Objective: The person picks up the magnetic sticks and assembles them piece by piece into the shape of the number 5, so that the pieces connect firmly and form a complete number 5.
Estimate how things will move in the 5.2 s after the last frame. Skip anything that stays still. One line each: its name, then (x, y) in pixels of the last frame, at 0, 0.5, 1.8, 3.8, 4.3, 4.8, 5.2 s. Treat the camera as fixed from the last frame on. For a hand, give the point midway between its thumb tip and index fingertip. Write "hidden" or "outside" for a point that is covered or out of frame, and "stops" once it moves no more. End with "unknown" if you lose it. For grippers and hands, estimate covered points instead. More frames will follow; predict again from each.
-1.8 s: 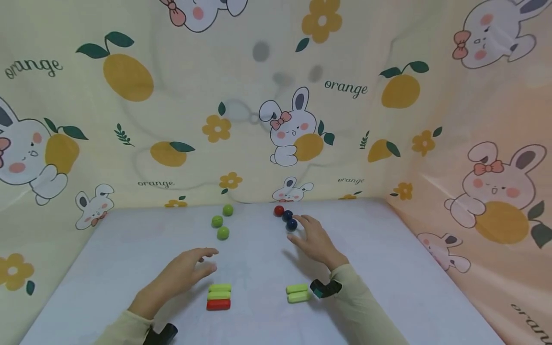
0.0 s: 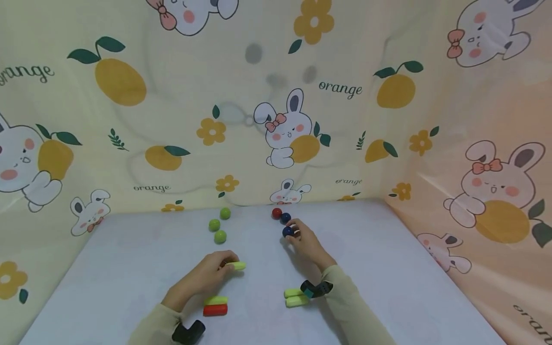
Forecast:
light green magnetic stick: (235, 265) (239, 260) (244, 261) (263, 251) stops
dark blue magnetic ball: (288, 233) (280, 236) (260, 262) (278, 250) stops
left hand: (242, 265) (245, 260) (248, 261) (225, 239) (224, 235) (227, 238) (229, 246)
right hand: (291, 231) (284, 235) (265, 261) (281, 249) stops

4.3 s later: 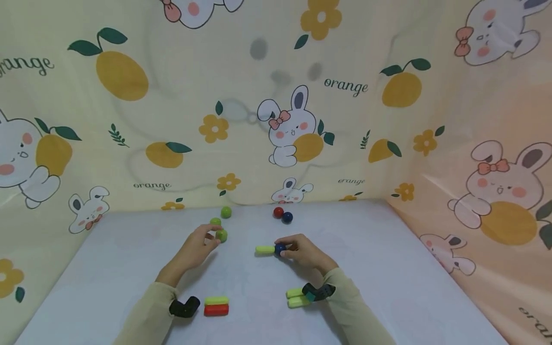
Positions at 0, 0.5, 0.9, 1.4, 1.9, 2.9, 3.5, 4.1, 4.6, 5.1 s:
green magnetic ball: (222, 236) (222, 236) (224, 245) (231, 249) (238, 251) (245, 252) stops
left hand: (226, 234) (229, 237) (231, 245) (237, 249) (244, 252) (253, 252) (243, 248) (227, 250) (223, 255) (228, 265)

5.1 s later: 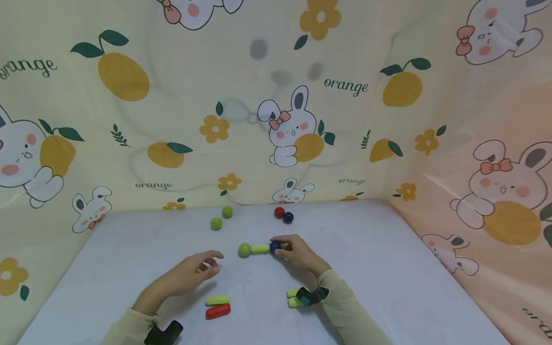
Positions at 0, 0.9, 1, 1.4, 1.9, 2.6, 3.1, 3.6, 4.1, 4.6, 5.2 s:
light green magnetic stick: (217, 300) (217, 300) (217, 300) (220, 300) (219, 297) (224, 279) (237, 275) (243, 267) stops
left hand: (228, 265) (229, 288) (228, 291) (227, 296) (225, 296) (232, 282) (245, 275) (249, 267) stops

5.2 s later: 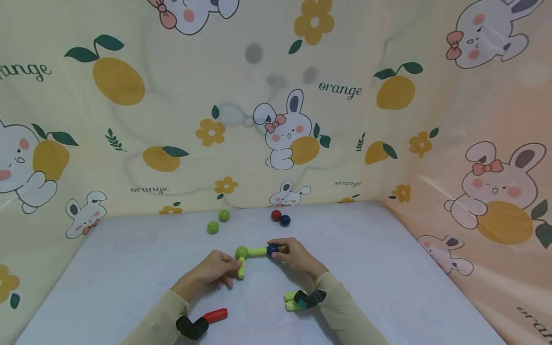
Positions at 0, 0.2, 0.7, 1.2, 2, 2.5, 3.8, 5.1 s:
dark blue magnetic ball: (285, 220) (285, 220) (285, 220) (285, 220) (285, 220) (285, 220) (286, 222) (256, 260)
right hand: (275, 249) (274, 249) (274, 248) (285, 233) (293, 216) (288, 219) (288, 221) (258, 260)

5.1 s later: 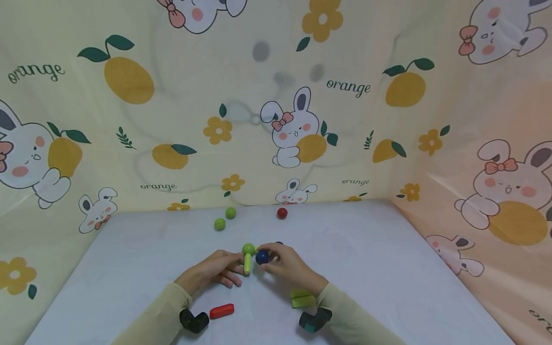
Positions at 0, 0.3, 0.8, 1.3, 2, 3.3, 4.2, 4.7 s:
dark blue magnetic ball: (262, 257) (256, 264) (250, 277) stops
left hand: (250, 259) (250, 259) (250, 259) (250, 259) (249, 259) (253, 268) (254, 273) (254, 273)
right hand: (264, 257) (259, 265) (252, 278) (250, 276) (251, 276) (263, 263) (292, 263) (304, 284)

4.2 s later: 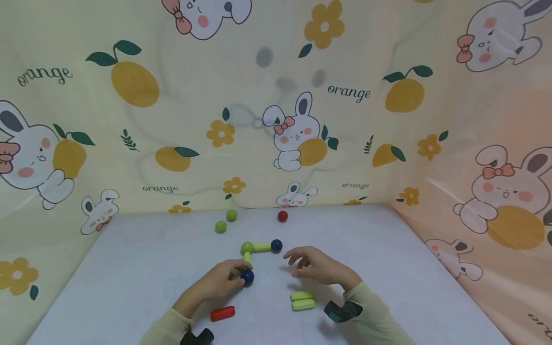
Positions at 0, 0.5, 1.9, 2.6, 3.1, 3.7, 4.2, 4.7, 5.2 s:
light green magnetic stick: (302, 295) (302, 295) (289, 268) (275, 270) (269, 273) (266, 275) stops
right hand: (293, 266) (304, 286) (294, 267) (281, 269) (274, 271) (272, 272) stops

